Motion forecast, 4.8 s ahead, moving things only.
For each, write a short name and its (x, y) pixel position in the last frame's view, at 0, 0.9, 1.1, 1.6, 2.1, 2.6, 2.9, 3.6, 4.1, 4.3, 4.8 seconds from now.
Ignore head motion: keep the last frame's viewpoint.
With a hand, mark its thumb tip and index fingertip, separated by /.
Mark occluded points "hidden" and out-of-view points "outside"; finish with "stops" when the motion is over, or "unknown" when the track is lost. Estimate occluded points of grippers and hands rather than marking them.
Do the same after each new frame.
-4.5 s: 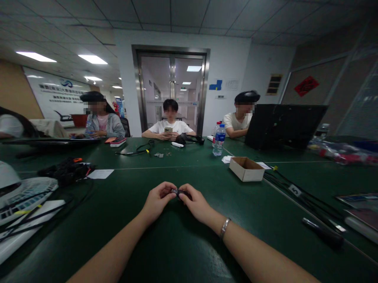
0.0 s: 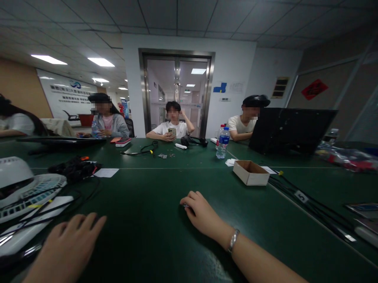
black cylindrical tool with silver section: (190, 208) (192, 203) (194, 205) (195, 199) (191, 200) stops
left hand: (95, 241)/(113, 227) (188, 208)/(190, 192) (191, 207)/(192, 205) (186, 199)/(187, 198) (187, 201)/(189, 198) (187, 201)/(189, 199) (186, 201)/(189, 199) (186, 200)/(187, 198) stops
right hand: (188, 207)/(180, 206) (194, 211)/(187, 193) (198, 220)/(191, 190) (194, 203)/(193, 198) (192, 205)/(190, 199) stops

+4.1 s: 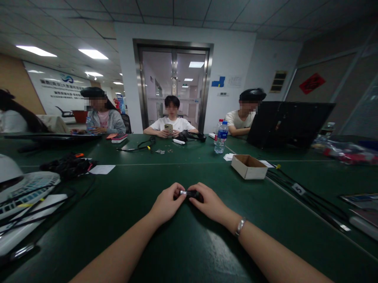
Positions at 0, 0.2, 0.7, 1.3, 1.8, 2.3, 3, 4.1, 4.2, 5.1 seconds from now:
left hand: (185, 194)/(185, 193) (185, 194)/(185, 193) (184, 192)/(186, 193) (184, 193)/(187, 190) (184, 193)/(185, 189) (184, 191)/(185, 189) (184, 186)/(181, 197) (186, 192)/(185, 190) (186, 193)/(185, 190) (184, 186)/(184, 195)

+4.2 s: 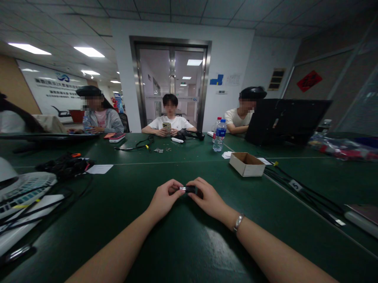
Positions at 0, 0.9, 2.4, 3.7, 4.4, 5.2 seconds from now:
left hand: (184, 191)/(183, 188) (182, 185)/(182, 194) (184, 194)/(184, 189) (182, 190)/(181, 184) (179, 182)/(182, 191) (181, 192)/(183, 191)

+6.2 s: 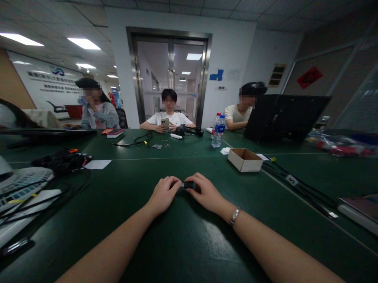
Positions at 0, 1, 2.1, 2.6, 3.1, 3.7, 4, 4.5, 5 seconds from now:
right hand: (189, 190)/(185, 184) (189, 191)/(185, 184) (189, 183)/(187, 177) (190, 183)/(189, 175) (191, 182)/(189, 175) (192, 178)/(188, 175) (191, 185)/(189, 176) (191, 180)/(188, 178) (191, 178)/(188, 176)

